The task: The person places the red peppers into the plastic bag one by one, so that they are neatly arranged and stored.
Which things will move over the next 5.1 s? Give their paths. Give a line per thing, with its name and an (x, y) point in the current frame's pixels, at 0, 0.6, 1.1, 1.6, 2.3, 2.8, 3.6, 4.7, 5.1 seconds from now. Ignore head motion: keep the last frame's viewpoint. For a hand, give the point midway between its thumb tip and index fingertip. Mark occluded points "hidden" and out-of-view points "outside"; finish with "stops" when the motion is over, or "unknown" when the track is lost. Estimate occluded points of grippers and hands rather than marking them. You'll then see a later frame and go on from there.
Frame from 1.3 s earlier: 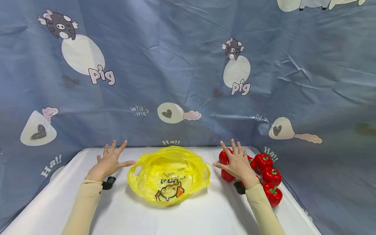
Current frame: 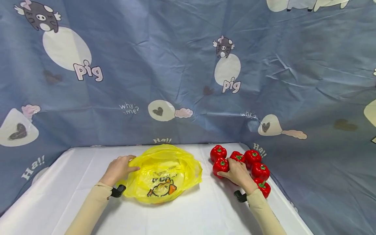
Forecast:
yellow plastic bag: (162, 174) (164, 175) (163, 175) (166, 176) (171, 179) (171, 181) (175, 178) (171, 176) (170, 176)
red bell pepper: (221, 168) (221, 167) (220, 165) (220, 162) (217, 158) (187, 165) (154, 174) (156, 168) (155, 168)
left hand: (134, 163) (129, 172) (129, 163) (132, 164) (139, 167) (144, 167) (141, 166) (138, 163) (139, 163)
right hand: (218, 169) (218, 169) (217, 164) (218, 161) (214, 158) (184, 162) (151, 171) (153, 166) (152, 167)

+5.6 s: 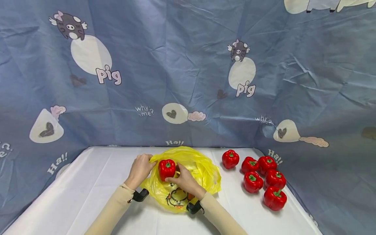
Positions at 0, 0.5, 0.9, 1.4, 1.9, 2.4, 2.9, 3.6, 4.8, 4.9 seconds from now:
red bell pepper: (253, 182) (253, 182) (253, 182) (253, 182) (253, 182) (253, 182) (253, 182) (250, 180) (242, 175) (240, 175)
right hand: (166, 169) (180, 172) (187, 180) (206, 189) (237, 177) (251, 172) (253, 175) (247, 179) (240, 173) (238, 173)

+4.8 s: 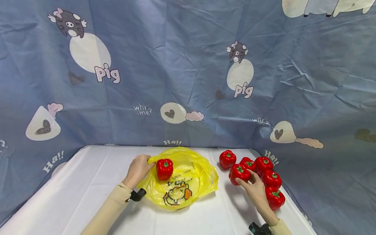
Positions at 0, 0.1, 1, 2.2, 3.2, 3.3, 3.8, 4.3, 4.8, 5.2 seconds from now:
red bell pepper: (239, 174) (237, 174) (198, 169) (179, 168) (174, 165) stops
left hand: (151, 163) (151, 163) (151, 163) (155, 156) (154, 160) stops
right hand: (237, 173) (235, 172) (195, 168) (175, 166) (174, 164) (174, 164) (176, 166) (180, 173) (198, 184) (222, 184)

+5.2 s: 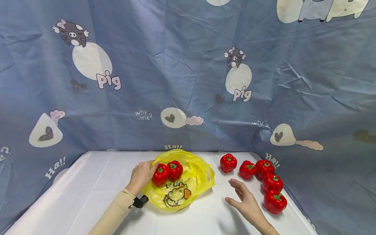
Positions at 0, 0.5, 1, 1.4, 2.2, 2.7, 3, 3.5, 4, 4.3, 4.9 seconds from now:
red bell pepper: (275, 202) (275, 202) (275, 202) (275, 202) (262, 195) (236, 187) (216, 186) (183, 190) (162, 193) stops
right hand: (223, 187) (263, 185) (278, 196) (272, 199) (260, 193) (234, 186) (212, 184) (180, 187) (160, 191) stops

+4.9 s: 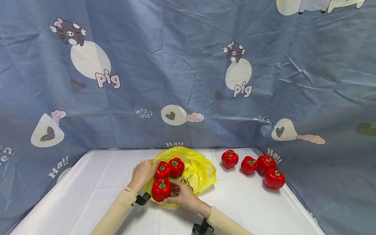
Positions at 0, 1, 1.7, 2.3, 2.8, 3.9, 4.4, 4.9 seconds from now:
red bell pepper: (230, 159) (230, 159) (230, 159) (230, 159) (230, 159) (229, 158) (217, 155) (191, 171)
right hand: (162, 190) (177, 196) (202, 179) (225, 158) (228, 154) (227, 157) (215, 154) (190, 170)

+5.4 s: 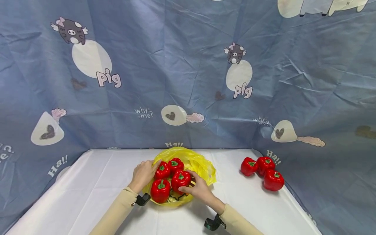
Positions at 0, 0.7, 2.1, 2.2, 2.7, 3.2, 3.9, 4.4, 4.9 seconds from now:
red bell pepper: (249, 166) (249, 166) (249, 166) (249, 166) (249, 167) (249, 166) (242, 165) (228, 157) (205, 159)
right hand: (179, 178) (179, 181) (232, 160) (237, 159) (247, 161) (247, 165) (239, 164) (225, 156) (202, 157)

